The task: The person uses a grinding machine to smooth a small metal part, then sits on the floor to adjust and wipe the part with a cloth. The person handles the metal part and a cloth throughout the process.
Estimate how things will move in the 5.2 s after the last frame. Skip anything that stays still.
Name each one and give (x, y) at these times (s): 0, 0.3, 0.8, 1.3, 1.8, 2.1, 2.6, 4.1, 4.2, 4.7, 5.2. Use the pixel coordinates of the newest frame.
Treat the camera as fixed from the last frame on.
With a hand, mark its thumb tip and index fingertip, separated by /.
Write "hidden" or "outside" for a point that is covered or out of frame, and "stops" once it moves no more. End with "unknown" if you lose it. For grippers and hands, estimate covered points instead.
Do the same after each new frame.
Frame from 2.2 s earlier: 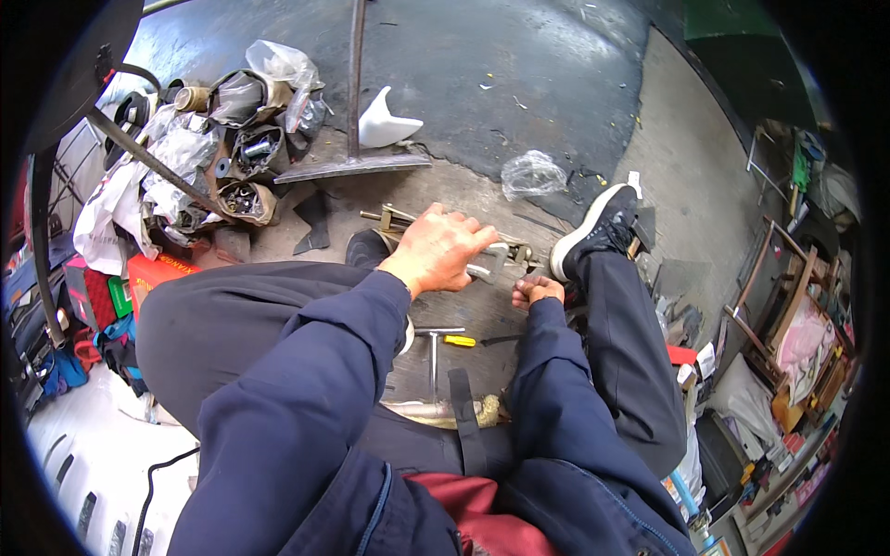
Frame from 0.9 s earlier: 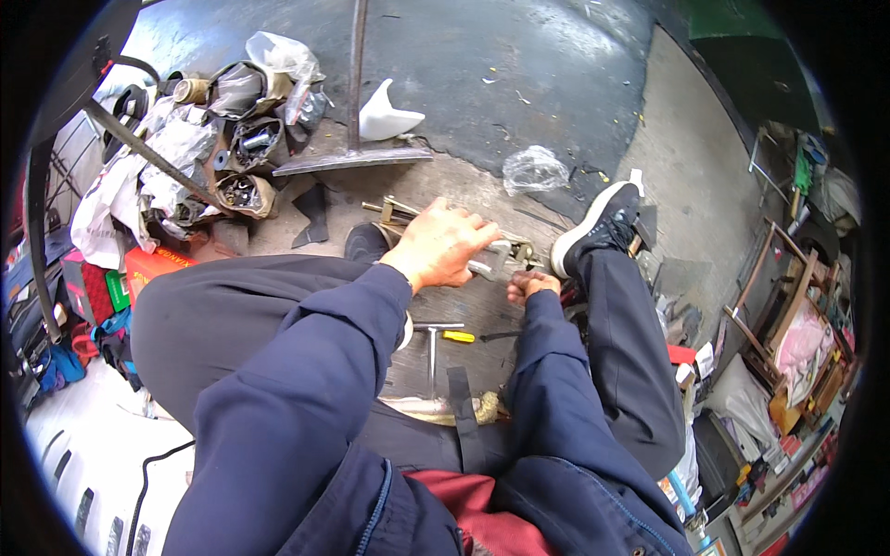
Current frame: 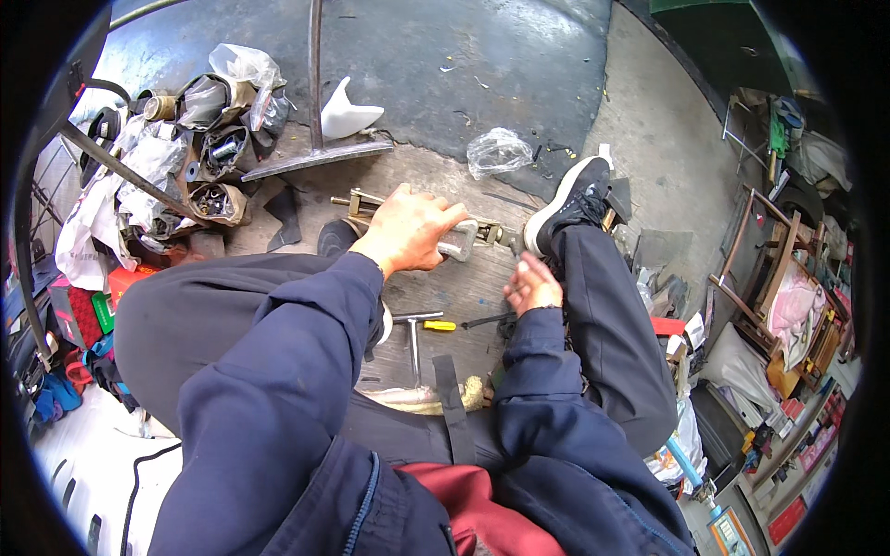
thin metal rod: (516, 256) (505, 260) (516, 212) (522, 252) (504, 255) (516, 217) (519, 265) (520, 221) (522, 217) (518, 263) hidden
right hand: (520, 263)/(520, 258) (495, 273)/(498, 270) (517, 199)/(516, 195) (535, 250)/(527, 249) (498, 259)/(498, 255) (523, 193)/(518, 192) (529, 263)/(529, 264) (524, 203)/(518, 197) (529, 184)/(520, 187) (520, 275)/(520, 275) (522, 222)/(514, 216)

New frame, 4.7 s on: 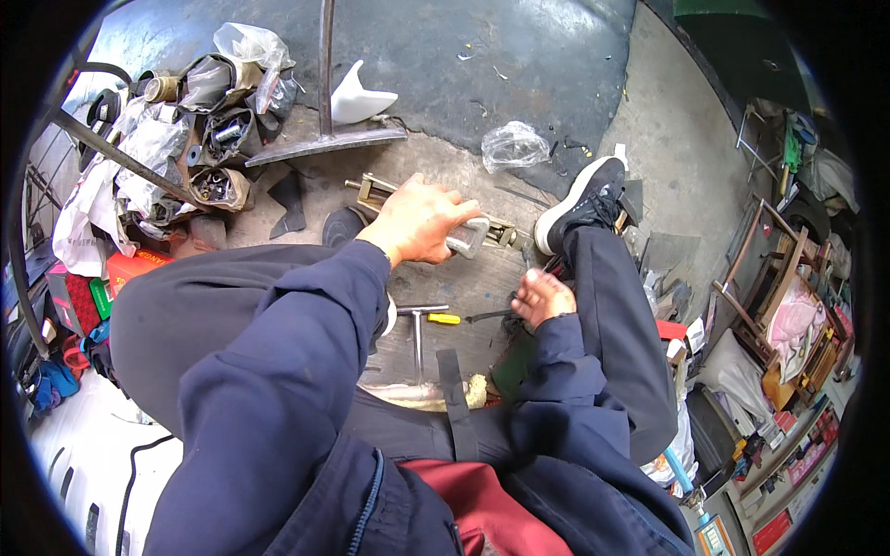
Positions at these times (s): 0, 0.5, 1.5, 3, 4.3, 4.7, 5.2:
right hand: (529, 273)/(529, 272) (532, 217)/(524, 210) (524, 241)/(520, 238) (496, 273)/(494, 272) (547, 262)/(536, 249) (509, 267)/(510, 269) (534, 208)/(532, 202)

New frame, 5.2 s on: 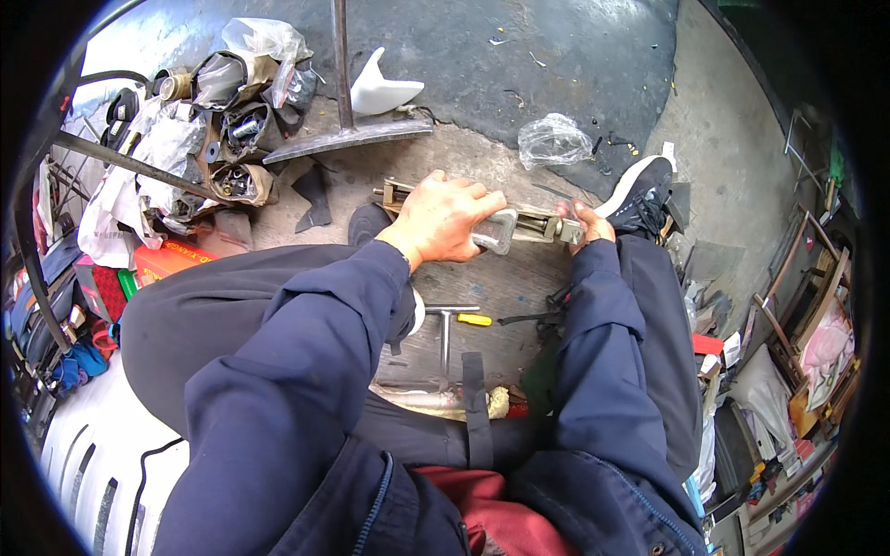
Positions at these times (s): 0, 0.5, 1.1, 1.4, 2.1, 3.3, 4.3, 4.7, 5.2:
thin metal rod: (572, 247) (585, 234) (562, 250) (567, 248) (581, 243) (587, 237) (586, 227) (586, 222) (562, 269)
right hand: (575, 207)/(573, 199) (597, 218)/(588, 220) (547, 254)/(549, 253) (575, 214)/(573, 204) (593, 239)/(583, 241) (598, 223)/(592, 229) (571, 224)/(567, 219) (603, 199)/(591, 206) (556, 284)/(553, 278)

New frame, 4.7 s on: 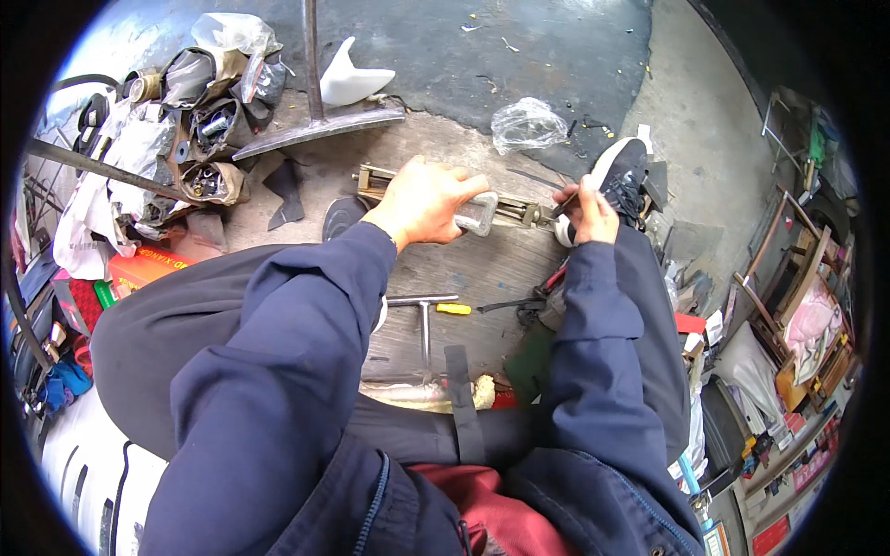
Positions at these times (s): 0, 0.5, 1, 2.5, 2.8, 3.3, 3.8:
thin metal rod: (563, 206) (540, 254) hidden (528, 258) (539, 241) (545, 226) (551, 210)
left hand: (461, 221)/(478, 191) (457, 228)/(485, 200) (459, 223)/(477, 191) (462, 222)/(493, 201) (460, 224)/(490, 195) (455, 224)/(476, 191) (450, 220)/(470, 191)
right hand: (580, 182)/(567, 190) (535, 269)/(532, 263) (531, 225)/(532, 220) (511, 266)/(510, 270) (523, 244)/(522, 243) (548, 208)/(539, 205) (545, 204)/(549, 188)

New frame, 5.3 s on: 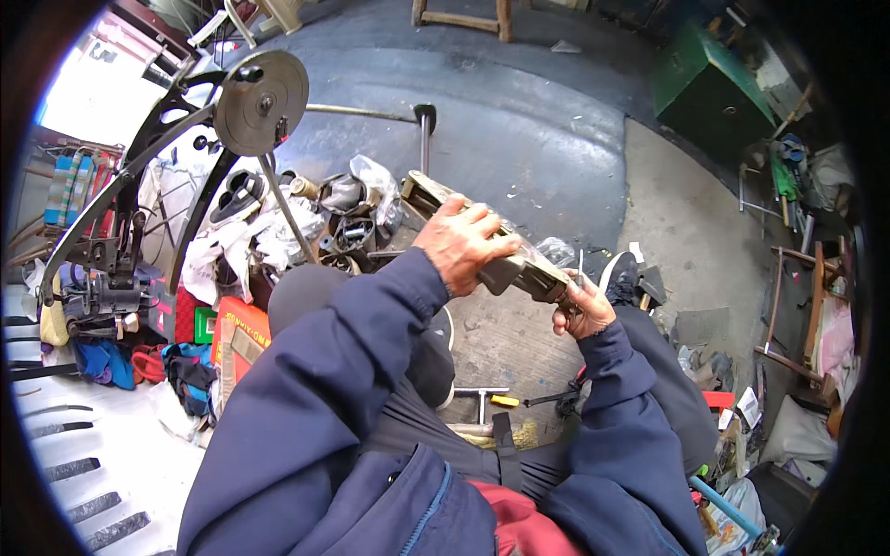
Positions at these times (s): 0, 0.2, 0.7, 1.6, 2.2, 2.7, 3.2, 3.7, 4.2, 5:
metal scissor jack: (487, 243) (499, 255) (482, 274) (463, 245) (432, 245) (439, 245) (443, 246) (447, 248) (445, 247) (424, 258)
thin metal rod: (580, 275) (606, 305) (604, 353) (582, 334) (561, 364) (568, 355) hidden hidden hidden hidden
left hand: (479, 263)/(514, 244) (483, 277)/(521, 258) (461, 298)/(493, 282) (454, 276)/(479, 250) (435, 262)/(433, 224) (434, 263)/(442, 234) (434, 267)/(445, 234) (434, 270)/(450, 238) (411, 262)/(444, 243) (375, 256)/(429, 211)
right hand: (573, 281)/(556, 269) (599, 309)/(554, 280) (565, 365)/(525, 333) (563, 367)/(542, 310) (557, 377)/(532, 317) (574, 352)/(526, 328) (506, 377)/(528, 333) (504, 367)/(505, 341) (544, 333)/(529, 327) (558, 328)/(522, 327)

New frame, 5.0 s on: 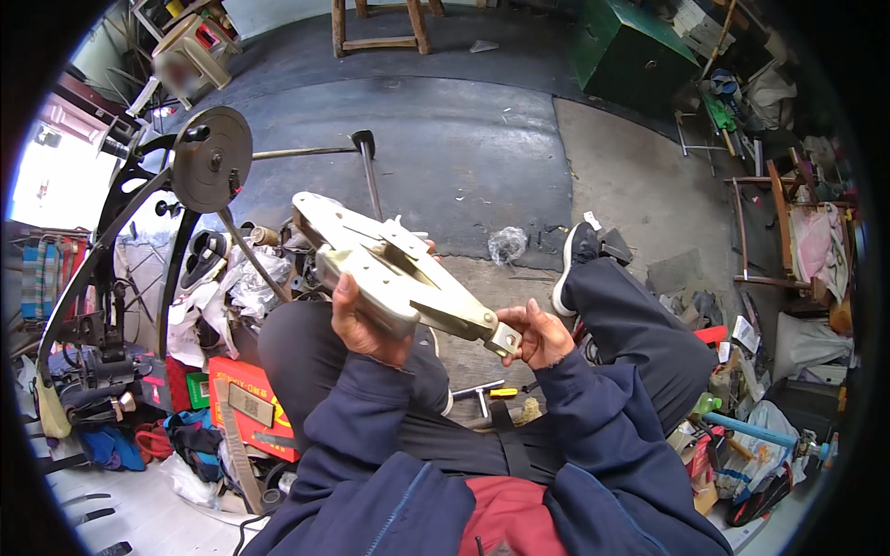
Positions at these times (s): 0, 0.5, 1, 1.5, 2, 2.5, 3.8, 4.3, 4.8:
metal scissor jack: (389, 271) (407, 272) (428, 266) (432, 272) (422, 268) (433, 266) (430, 268) (430, 269) (456, 270)
left hand: (344, 276)/(384, 227) (355, 297)/(419, 226) (417, 281)/(424, 251) (401, 283)/(442, 255) (390, 272)/(426, 246) (420, 272)/(432, 249) (418, 267)/(427, 250) (409, 275)/(430, 249) (475, 319)/(434, 255)
right hand: (531, 306)/(497, 315) (503, 369)/(473, 376) (491, 359)/(490, 345) (510, 386)/(497, 391) (508, 382)/(496, 384) (489, 362)/(497, 354) (488, 365)/(495, 360) (493, 381)/(490, 381) (480, 367)/(477, 342)

